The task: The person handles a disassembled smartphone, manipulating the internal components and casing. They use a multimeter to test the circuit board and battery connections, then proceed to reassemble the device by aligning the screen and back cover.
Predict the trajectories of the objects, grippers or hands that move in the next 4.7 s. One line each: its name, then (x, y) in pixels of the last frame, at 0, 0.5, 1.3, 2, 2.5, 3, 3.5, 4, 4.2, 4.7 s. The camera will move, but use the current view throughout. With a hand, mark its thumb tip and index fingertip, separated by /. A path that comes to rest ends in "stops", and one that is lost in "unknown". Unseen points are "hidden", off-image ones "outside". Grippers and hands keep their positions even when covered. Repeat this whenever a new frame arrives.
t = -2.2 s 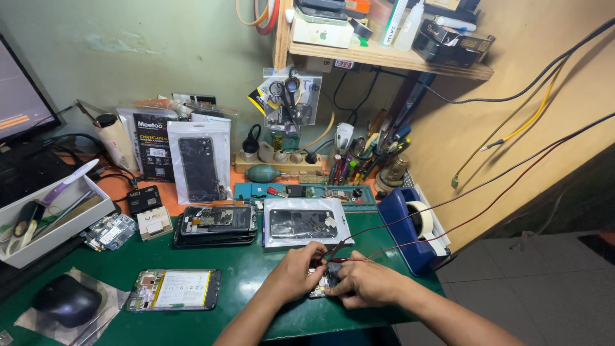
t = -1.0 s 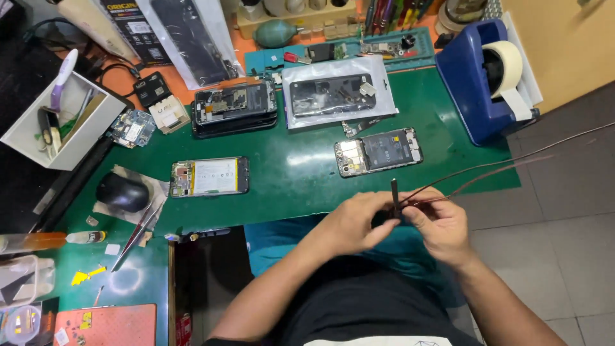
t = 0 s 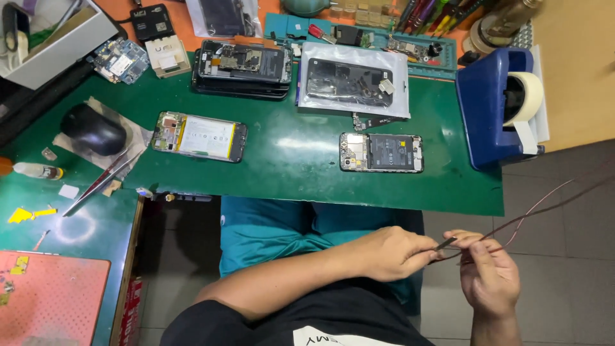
opened smartphone with black battery: (381, 153) (381, 153) (382, 153) (386, 153) (352, 58) (369, 83) (384, 83) (382, 81) (375, 96) (361, 102)
smartphone motherboard: (355, 152) (355, 152) (355, 152) (361, 147) (343, 24) (378, 58) (397, 69) (393, 67) (385, 78) (368, 75)
left hand: (436, 257)/(426, 263) (350, 105)/(353, 104) (337, 56)/(342, 43) (336, 49)/(339, 26) (342, 57)/(361, 65) (371, 71)/(381, 75) (388, 77)/(393, 82) (388, 76)/(394, 77) (382, 83)/(388, 77) (369, 72)/(386, 83)
right hand: (476, 246)/(463, 247) (520, 213)/(527, 206) (392, 172)/(389, 131) (397, 177)/(400, 132) (345, 91)/(376, 36) (365, 105)/(381, 106) (390, 96)/(392, 99) (394, 96)/(394, 100) (400, 98)/(393, 97) (428, 64)/(430, 49)

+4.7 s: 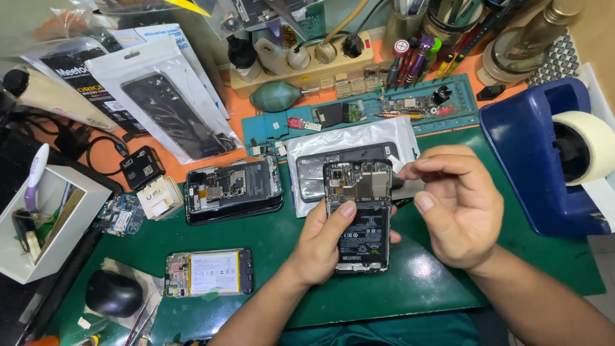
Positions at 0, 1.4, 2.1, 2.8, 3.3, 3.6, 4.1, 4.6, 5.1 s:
opened smartphone with black battery: (358, 217) (359, 210) (352, 223) (343, 209) (344, 209) (345, 209) (318, 185) (330, 165) (349, 184)
smartphone motherboard: (358, 182) (364, 183) (357, 198) (369, 206) (366, 206) (366, 206) (433, 125) (456, 106) (407, 150)
left hand: (353, 206)/(382, 197) (360, 210)/(372, 195) (345, 198)/(323, 229) (325, 214)/(340, 170) (328, 217)/(344, 170) (328, 217)/(342, 170) (316, 184)/(291, 142) (344, 199)/(323, 127) (360, 212)/(356, 149)
right hand: (423, 194)/(423, 167) (392, 190)/(399, 166) (386, 198)/(391, 191) (391, 243)/(407, 233) (390, 238)/(403, 226) (389, 236)/(403, 225) (451, 152)/(475, 141) (460, 142)/(474, 137) (417, 179)/(431, 176)

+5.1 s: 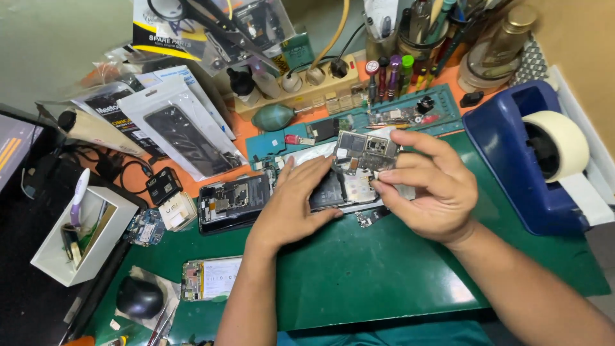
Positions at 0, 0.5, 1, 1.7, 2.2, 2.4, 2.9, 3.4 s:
opened smartphone with black battery: (332, 188) (316, 176) stops
smartphone motherboard: (366, 154) (334, 196) (333, 197) (331, 199) (331, 200) stops
left hand: (342, 214)/(335, 157) (333, 227)/(321, 180) (332, 230)/(320, 180) (333, 229)/(319, 184) (331, 235)/(320, 185) stops
right hand: (378, 179)/(387, 175) (352, 215)/(362, 187) (352, 215)/(363, 186) (350, 212)/(362, 181) (348, 216)/(363, 182) (348, 216)/(363, 182) (348, 219)/(363, 183) (350, 224)/(365, 186)

